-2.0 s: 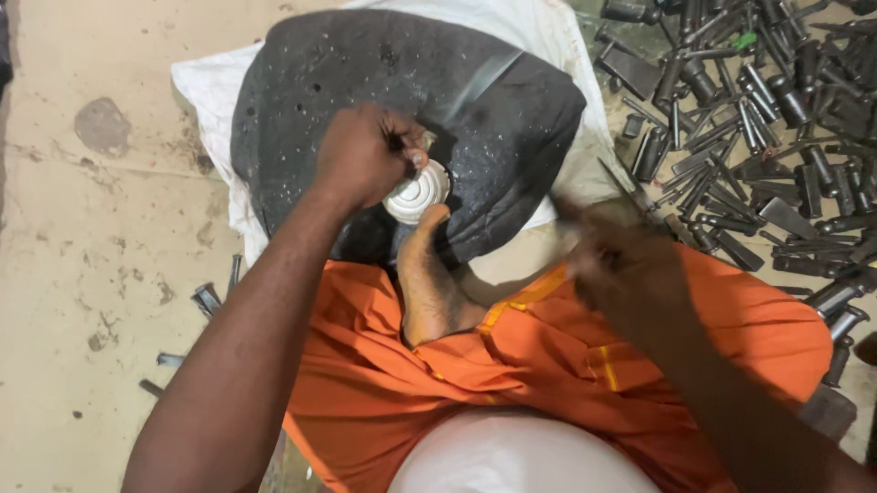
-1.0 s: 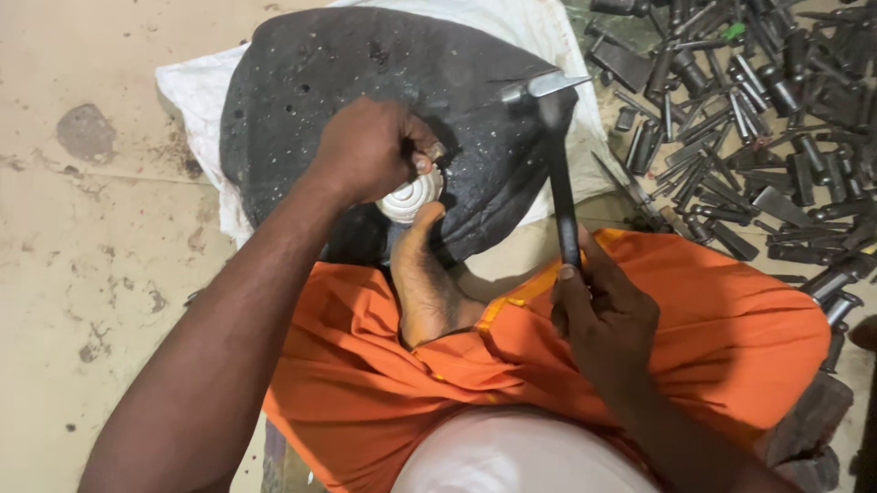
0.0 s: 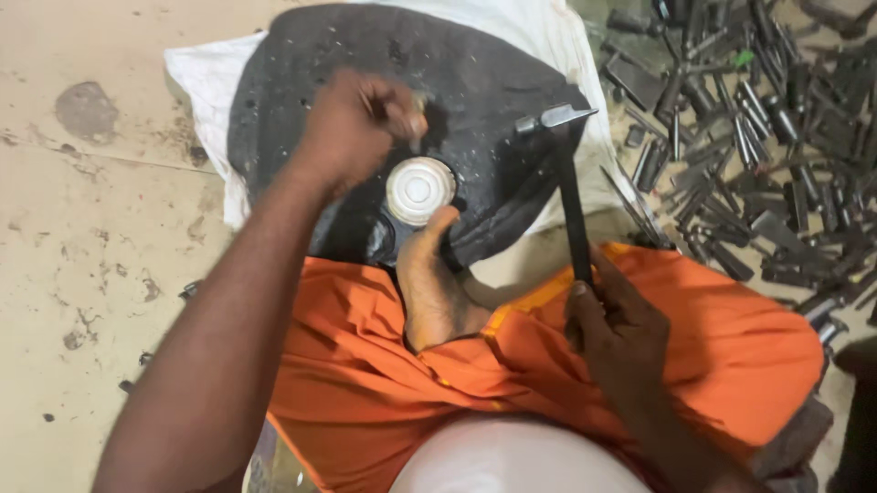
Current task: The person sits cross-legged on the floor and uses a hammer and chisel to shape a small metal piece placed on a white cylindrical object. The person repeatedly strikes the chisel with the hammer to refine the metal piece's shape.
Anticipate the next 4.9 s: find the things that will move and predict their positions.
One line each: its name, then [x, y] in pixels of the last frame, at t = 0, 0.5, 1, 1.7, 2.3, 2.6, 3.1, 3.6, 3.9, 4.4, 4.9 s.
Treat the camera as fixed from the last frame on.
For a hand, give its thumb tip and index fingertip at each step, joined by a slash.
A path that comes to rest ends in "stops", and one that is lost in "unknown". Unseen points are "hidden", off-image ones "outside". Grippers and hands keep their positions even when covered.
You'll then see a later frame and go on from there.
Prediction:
hammer with dark handle: [573, 212] [520, 87] [452, 70] [547, 139] [476, 131] [453, 117] [554, 146] [584, 152] [588, 101] [606, 135] [592, 172]
small thin chisel: [417, 120] [403, 150] [384, 151] [318, 184] [371, 217] [400, 226] [392, 114] [435, 131] [440, 133] [450, 136] [458, 140]
left hand: [420, 124]/[414, 124] [407, 152]/[397, 155] [387, 150]/[381, 155] [321, 175]/[331, 176] [388, 203]/[390, 208] [412, 221]/[409, 222] [405, 125]/[398, 111] [444, 128]/[438, 122] [446, 133]/[441, 116] [454, 141]/[451, 119] [460, 146]/[457, 127]
right hand: [578, 290]/[583, 251] [570, 188]/[561, 146] [519, 148]/[506, 112] [557, 237]/[547, 210] [440, 192]/[460, 170] [433, 171]/[446, 147] [537, 210]/[544, 195] [599, 203]/[592, 150] [605, 153]/[584, 103] [620, 192]/[605, 140] [609, 229]/[602, 175]

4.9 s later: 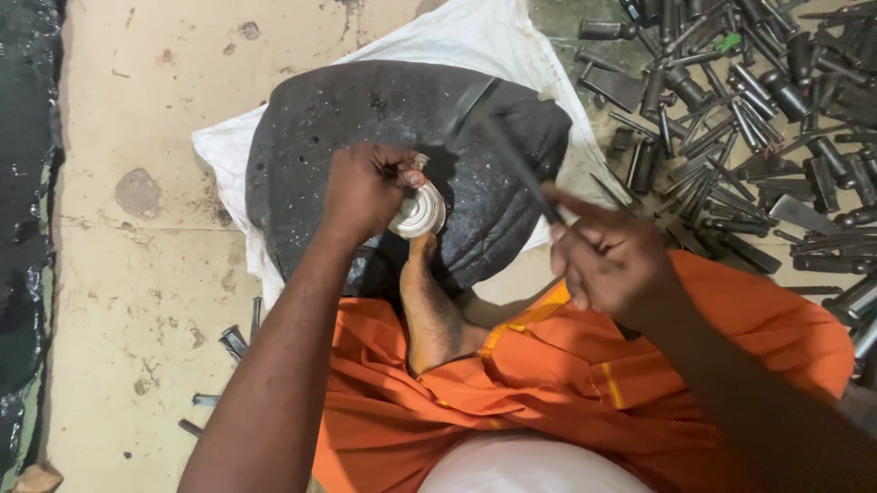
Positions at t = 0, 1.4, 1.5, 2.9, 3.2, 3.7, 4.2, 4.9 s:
hammer with dark handle: [532, 185] [552, 237] [515, 252] [457, 238] [454, 250] [496, 243] [519, 230] [479, 236]
small thin chisel: [417, 170] [443, 192] [444, 195] hidden hidden hidden hidden hidden
left hand: [420, 175]/[414, 158] [437, 196]/[444, 182] [434, 200]/[447, 183] [424, 238]/[380, 187] [424, 237]/[386, 187] [429, 239]/[392, 187] [436, 240]/[397, 186] [437, 246]/[402, 188]
right hand: [557, 238]/[543, 186] [552, 303]/[553, 258] [543, 313]/[542, 267] [482, 271]/[462, 235] [496, 280]/[468, 241] [509, 266]/[495, 229] [522, 267]/[515, 229] [512, 278]/[495, 244]

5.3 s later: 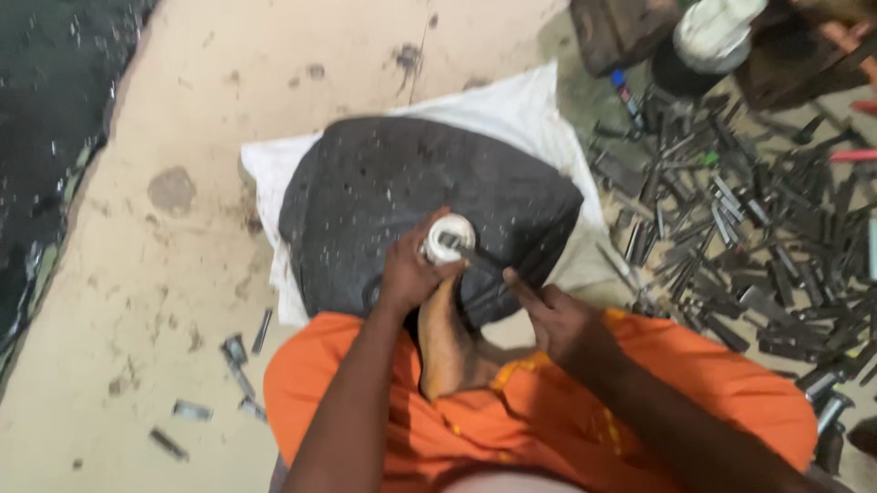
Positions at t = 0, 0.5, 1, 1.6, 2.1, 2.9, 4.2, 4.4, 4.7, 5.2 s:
hammer with dark handle: [499, 270] [517, 261] [531, 241] [504, 257] [547, 258] [543, 280] [531, 265] [532, 253] [536, 260] [531, 241]
right hand: [539, 308]/[522, 267] [540, 294]/[522, 255] [541, 292]/[521, 239] [548, 295]/[531, 253] [554, 288]/[552, 251] [548, 299]/[550, 259] [543, 295]/[532, 270] [542, 312]/[525, 282] [538, 304]/[523, 271] [545, 308]/[522, 262]

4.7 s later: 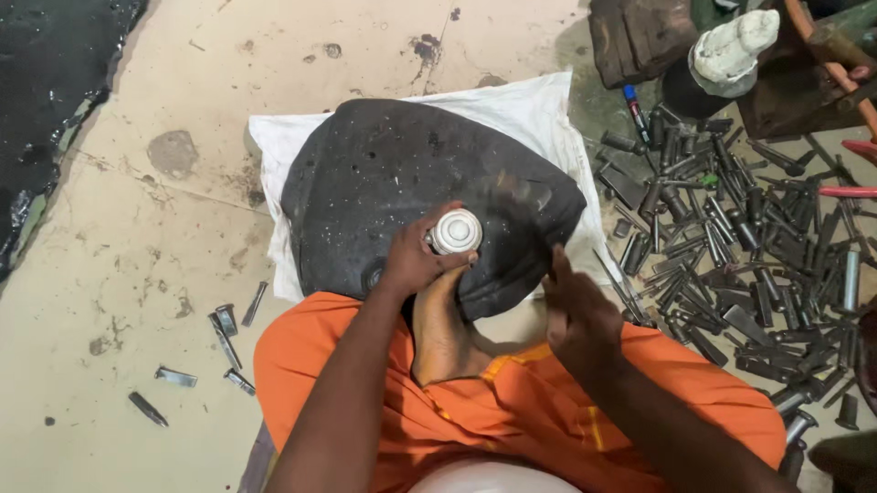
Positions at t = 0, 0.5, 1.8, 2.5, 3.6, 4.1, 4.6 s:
hammer with dark handle: [551, 246] [547, 227] [538, 235] [521, 262] [540, 309] [529, 312] [525, 344]
white cylindrical workpiece with ringed metal top: [456, 233] [455, 233] [459, 234] [459, 236] [457, 229] [462, 199] [456, 280]
left hand: [476, 259]/[459, 201] [478, 259]/[458, 202] [480, 260]/[463, 202] [480, 262]/[468, 205] [482, 255]/[452, 202] [493, 204]/[461, 176] [459, 312]/[455, 248]
right hand: [548, 291]/[538, 255] [553, 297]/[538, 247] [552, 288]/[545, 242] [556, 298]/[552, 268] [547, 324]/[540, 303] [522, 321]/[514, 305] [524, 344]/[517, 334]

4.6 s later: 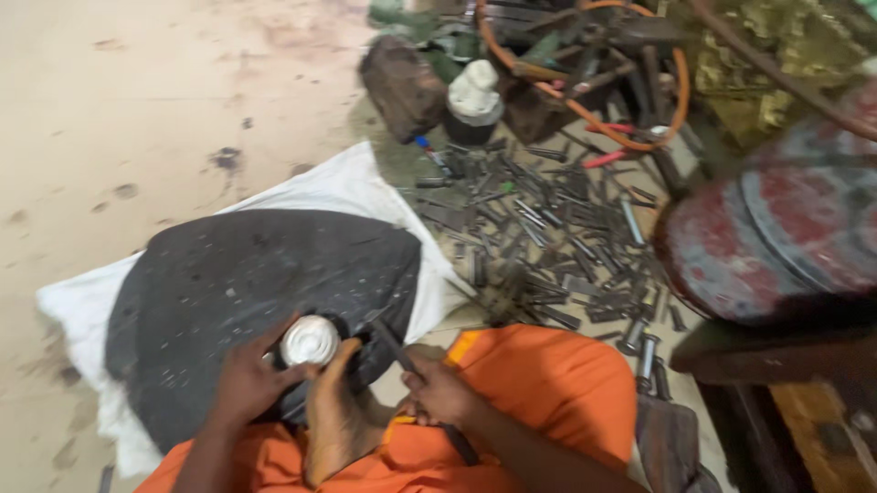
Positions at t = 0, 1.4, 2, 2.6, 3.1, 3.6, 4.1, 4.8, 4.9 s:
hammer with dark handle: [411, 373] [410, 377] [424, 378] [441, 384] [441, 384] [441, 384] [441, 384] [437, 340] [443, 348]
thick steel punch: hidden hidden hidden hidden hidden [474, 242] [369, 431] [295, 341] [295, 340]
left hand: [321, 371]/[297, 313] [314, 364]/[286, 322] [227, 380]/[198, 366] [233, 395]/[200, 368] [340, 324]/[300, 292] [339, 320]/[309, 281] [373, 444]/[370, 418] [302, 341]/[296, 318] [305, 343]/[297, 321]
right hand: [401, 372]/[393, 366] [398, 368]/[392, 373] [396, 372]/[401, 366] [439, 373]/[436, 347] [493, 290]/[495, 274] [458, 247]/[464, 234] [422, 453]/[397, 408] [463, 376]/[450, 363] [467, 375]/[455, 339]

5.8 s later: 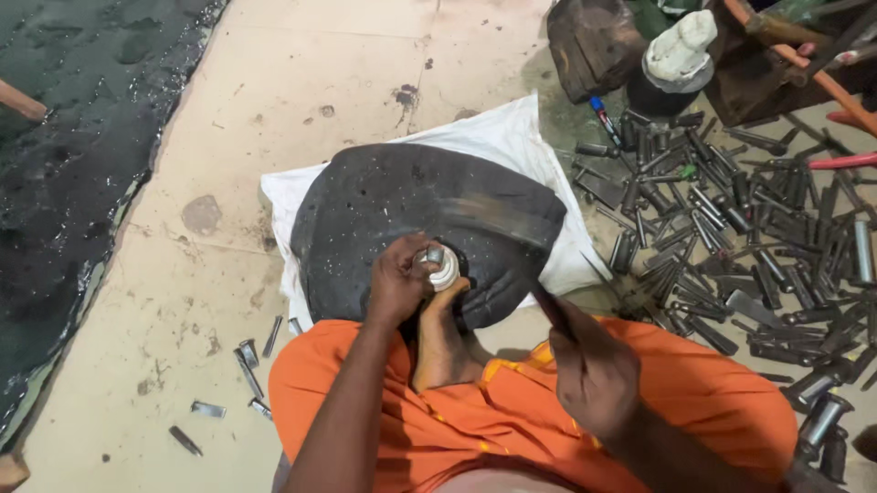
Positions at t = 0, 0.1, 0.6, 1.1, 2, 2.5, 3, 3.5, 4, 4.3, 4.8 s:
hammer with dark handle: [545, 299] [513, 294] [530, 280] [511, 276] [523, 294] [535, 303] [528, 292] [526, 304] [538, 292] [522, 272] [527, 273]
left hand: [428, 250]/[433, 233] [431, 246]/[432, 228] [430, 253]/[428, 233] [420, 257]/[422, 234] [425, 264]/[420, 240] [421, 267]/[425, 245] [428, 263]/[432, 238] [436, 253]/[428, 233] [423, 244]/[428, 221] stops
right hand: [548, 328]/[540, 305] [545, 329]/[537, 300] [540, 319]/[533, 294] [533, 323]/[529, 297] [537, 336]/[532, 311] [555, 323]/[554, 303] [545, 328]/[547, 307] [539, 335]/[542, 323] [550, 320]/[548, 286] [538, 302]/[539, 270] [533, 306]/[533, 281]

